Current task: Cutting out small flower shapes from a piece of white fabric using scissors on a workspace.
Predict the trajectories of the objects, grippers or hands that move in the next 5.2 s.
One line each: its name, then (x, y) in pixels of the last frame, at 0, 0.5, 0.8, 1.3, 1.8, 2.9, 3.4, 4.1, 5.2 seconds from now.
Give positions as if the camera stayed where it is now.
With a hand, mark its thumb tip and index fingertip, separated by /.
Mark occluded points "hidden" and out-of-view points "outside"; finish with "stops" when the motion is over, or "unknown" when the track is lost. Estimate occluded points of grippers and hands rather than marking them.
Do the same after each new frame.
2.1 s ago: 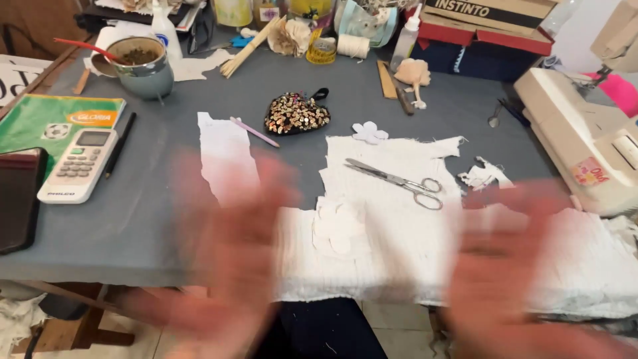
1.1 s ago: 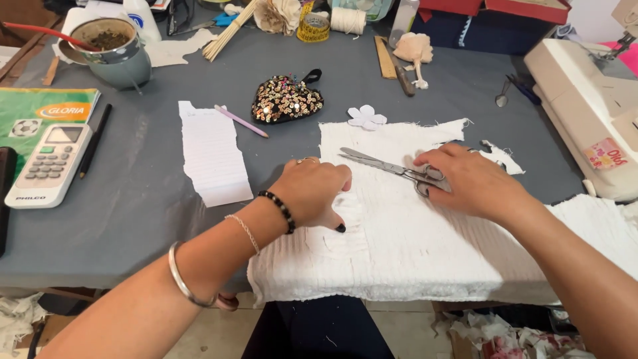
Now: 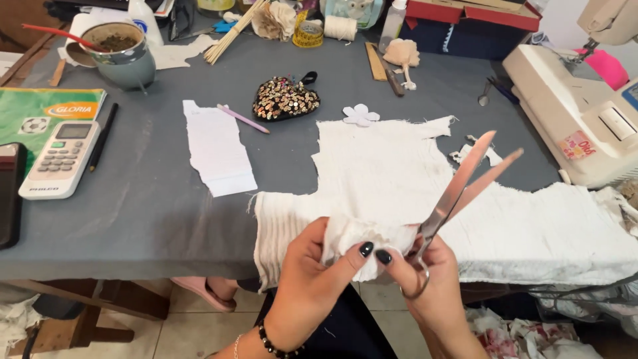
metal scissors: (444, 212) (434, 187) (385, 284) (360, 273) (358, 273) (356, 276) (357, 266) (355, 250) (361, 259)
small white fabric piece: (367, 242) (331, 239) (337, 225) (333, 224) (328, 223) (324, 225) (330, 245) (333, 244) (327, 225)
left hand: (364, 245)/(361, 232) (331, 242)/(327, 224) (337, 226)/(331, 208) (341, 226)/(331, 216) (337, 226)/(325, 214) (333, 225)/(324, 208) (341, 244)/(328, 232) (342, 239)/(335, 229) (345, 221)/(342, 223)
right hand: (385, 251)/(396, 242) (437, 256)/(401, 234) (375, 293)/(367, 311) (372, 320)/(353, 312) (369, 320)/(360, 313) (355, 319)/(366, 320) (364, 312)/(355, 311) (356, 301)/(346, 303) (370, 302)/(359, 297)

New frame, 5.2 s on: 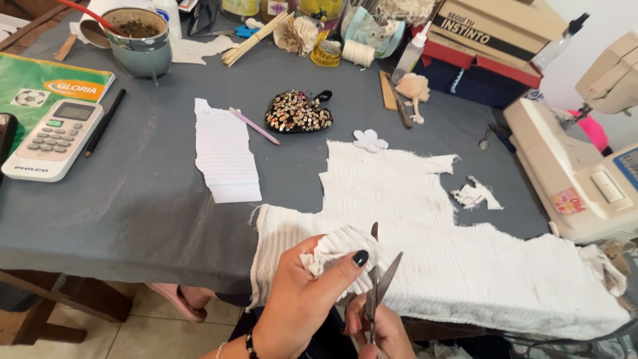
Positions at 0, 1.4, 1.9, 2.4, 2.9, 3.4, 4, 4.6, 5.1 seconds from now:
metal scissors: (375, 297) (391, 299) (396, 303) (401, 309) (401, 314) (396, 317) (393, 317) (385, 301) (386, 295)
small white fabric piece: (342, 255) (360, 252) (362, 250) (374, 248) (378, 271) (374, 273) (363, 258) (367, 289) (366, 285)
left hand: (360, 254)/(354, 255) (372, 262)/(329, 259) (378, 266)/(357, 245) (372, 275)/(373, 233) (376, 302)/(388, 236) (363, 300)/(356, 256) (368, 281)/(346, 240) (378, 276)/(371, 283) (377, 280)/(373, 274)
right hand: (374, 344)/(355, 333) (383, 331)/(385, 343) (393, 343)/(399, 347) (392, 348)/(406, 354) (390, 352)/(403, 352) (395, 354)/(409, 352) (392, 351)/(402, 352) (382, 346)/(375, 345) (387, 343)/(375, 344)

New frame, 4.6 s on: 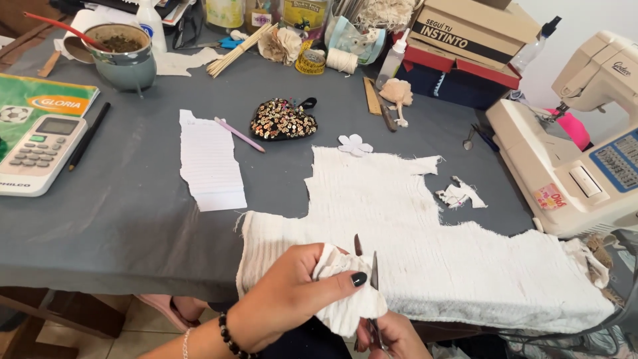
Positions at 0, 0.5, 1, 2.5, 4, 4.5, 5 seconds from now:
metal scissors: (373, 301) (372, 296) (374, 298) (414, 224) (443, 250) (379, 309) (374, 302)
small white fabric piece: (349, 289) (350, 285) (348, 283) (373, 246) (349, 259) (354, 258) (348, 264)
left hand: (360, 275)/(353, 283) (360, 281)/(356, 275) (358, 274)/(355, 274) (372, 272)/(373, 228) (338, 270)/(359, 251) (343, 269)/(365, 246) (346, 273)/(366, 246)
right hand: (371, 346)/(364, 346) (373, 342)/(363, 345) (369, 336)/(375, 344) (384, 265)/(393, 260) (442, 293)/(397, 278) (356, 353)/(363, 347) (367, 346)/(370, 346)

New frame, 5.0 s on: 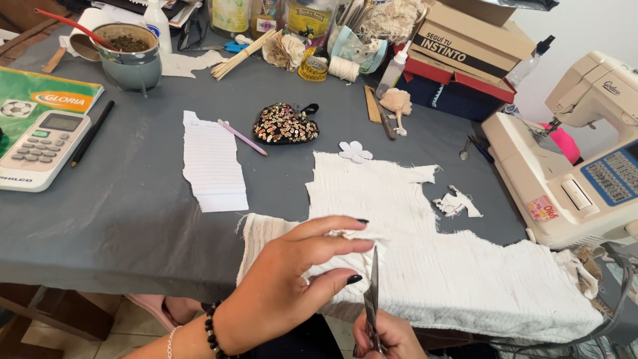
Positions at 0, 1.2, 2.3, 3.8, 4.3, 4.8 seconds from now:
metal scissors: (372, 304) (365, 304) (359, 286) (373, 300) (381, 310) (380, 311)
small white fabric piece: (351, 263) (351, 252) (345, 261) (333, 271) (339, 283) (338, 283)
left hand: (349, 273)/(369, 246) (343, 259)/(356, 233) (343, 251)/(337, 241) (341, 277)/(370, 221) (349, 291)/(394, 231) (349, 296)/(392, 233)
right hand: (364, 348)/(367, 348) (357, 345)/(363, 346) (343, 324)/(354, 336) (371, 339)/(384, 350) (378, 347)/(393, 354) (380, 349)/(396, 355)

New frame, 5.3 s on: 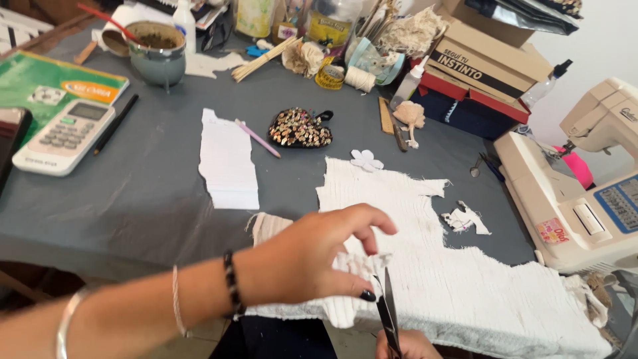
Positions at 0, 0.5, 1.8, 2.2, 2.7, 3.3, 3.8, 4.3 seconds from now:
metal scissors: (389, 317) hidden (394, 295) (402, 282) (444, 187) (415, 159) (394, 171) (405, 164)
small white fabric piece: (352, 281) (352, 280) (365, 290) (369, 273) (387, 212) (370, 178) (353, 193) (358, 172)
left hand: (367, 293)/(389, 235) (358, 258)/(360, 254) (382, 270)/(380, 267) (394, 257)/(390, 250) (395, 201)/(393, 194) (367, 181)/(363, 166) (362, 186)/(363, 172) (363, 166)/(366, 165)

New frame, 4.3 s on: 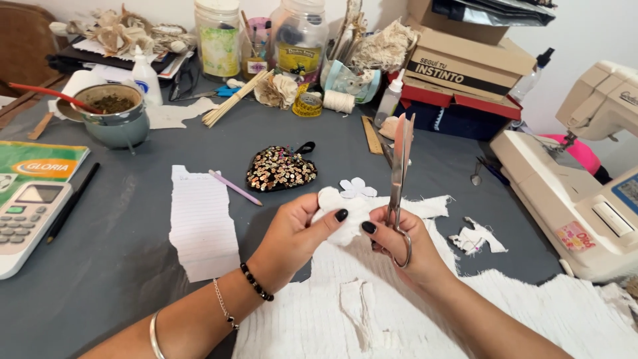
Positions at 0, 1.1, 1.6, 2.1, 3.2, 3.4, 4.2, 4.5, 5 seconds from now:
metal scissors: (397, 194) (399, 186) (396, 193) (395, 194) (349, 229) (349, 228) (347, 232) (347, 231) (358, 223)
small white fabric piece: (345, 214) (331, 203) (339, 213) (340, 214) (316, 185) (314, 185) (314, 182) (312, 182) (307, 183)
left hand: (348, 211)/(351, 208) (329, 200)/(326, 201) (343, 220)/(343, 206) (349, 217)/(347, 209) (323, 192)/(322, 184) (326, 196)/(319, 181) (321, 194)/(309, 182) (319, 194)/(310, 179) (317, 190)/(321, 178)
right hand: (365, 223)/(370, 220) (368, 220)/(361, 220) (365, 226)/(366, 234) (360, 228)/(367, 228) (339, 253)/(348, 262) (341, 255)/(350, 262) (343, 257)/(352, 268) (344, 257)/(352, 270) (356, 243)/(341, 254)

